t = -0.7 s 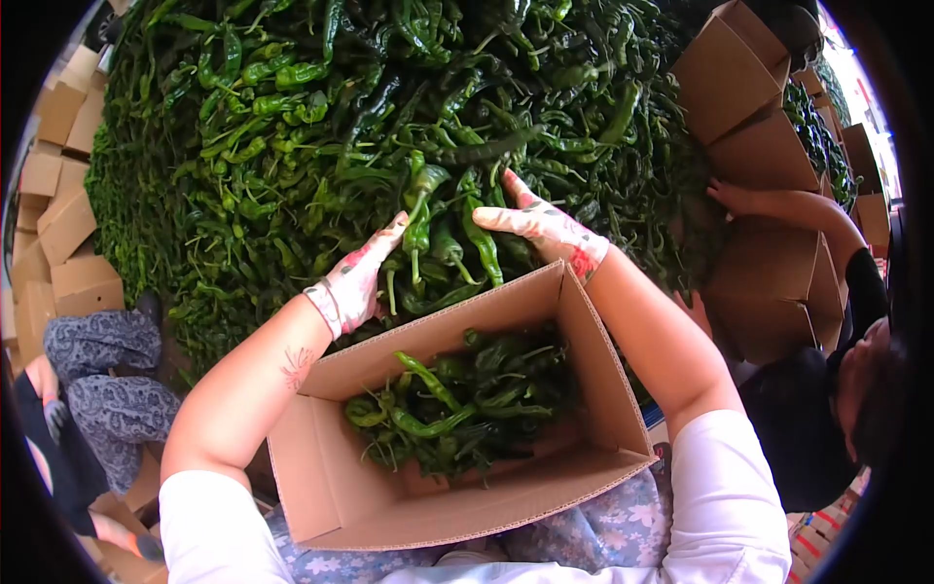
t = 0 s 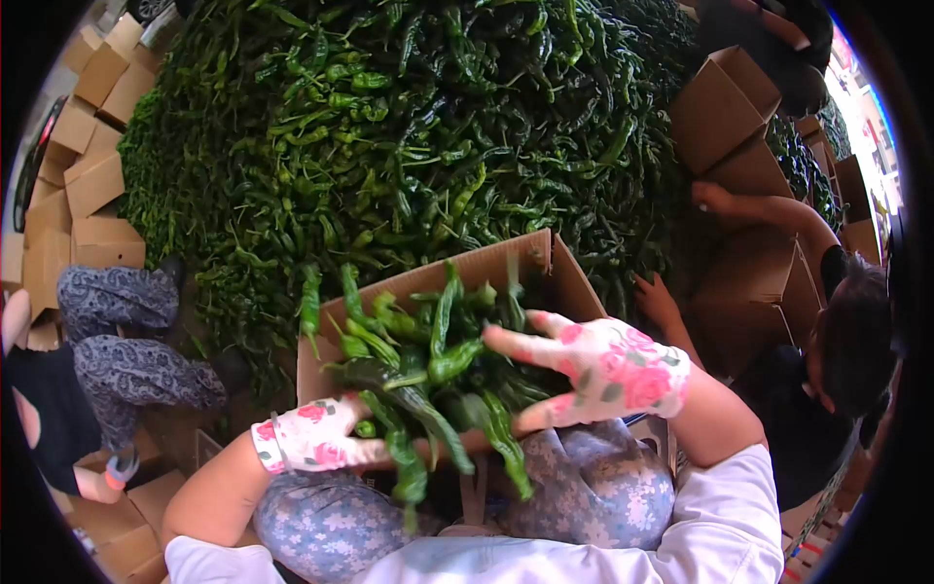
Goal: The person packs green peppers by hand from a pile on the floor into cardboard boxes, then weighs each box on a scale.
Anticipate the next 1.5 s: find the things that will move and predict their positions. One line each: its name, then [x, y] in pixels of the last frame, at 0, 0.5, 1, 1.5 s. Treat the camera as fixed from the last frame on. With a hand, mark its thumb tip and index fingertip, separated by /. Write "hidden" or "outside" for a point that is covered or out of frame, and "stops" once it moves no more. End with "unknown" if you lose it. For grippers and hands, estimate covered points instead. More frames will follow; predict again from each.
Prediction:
bunch of green peppers: [430, 377] [437, 309] stops
bunch of green peppers: hidden [444, 196] [447, 211] [446, 229]
left hand: [394, 450]/[408, 414] [364, 211]/[358, 213] [408, 188]/[379, 186] [431, 205]/[416, 206]
right hand: [530, 428]/[501, 334] [556, 176]/[553, 187] [499, 217]/[540, 208] [468, 207]/[458, 202]

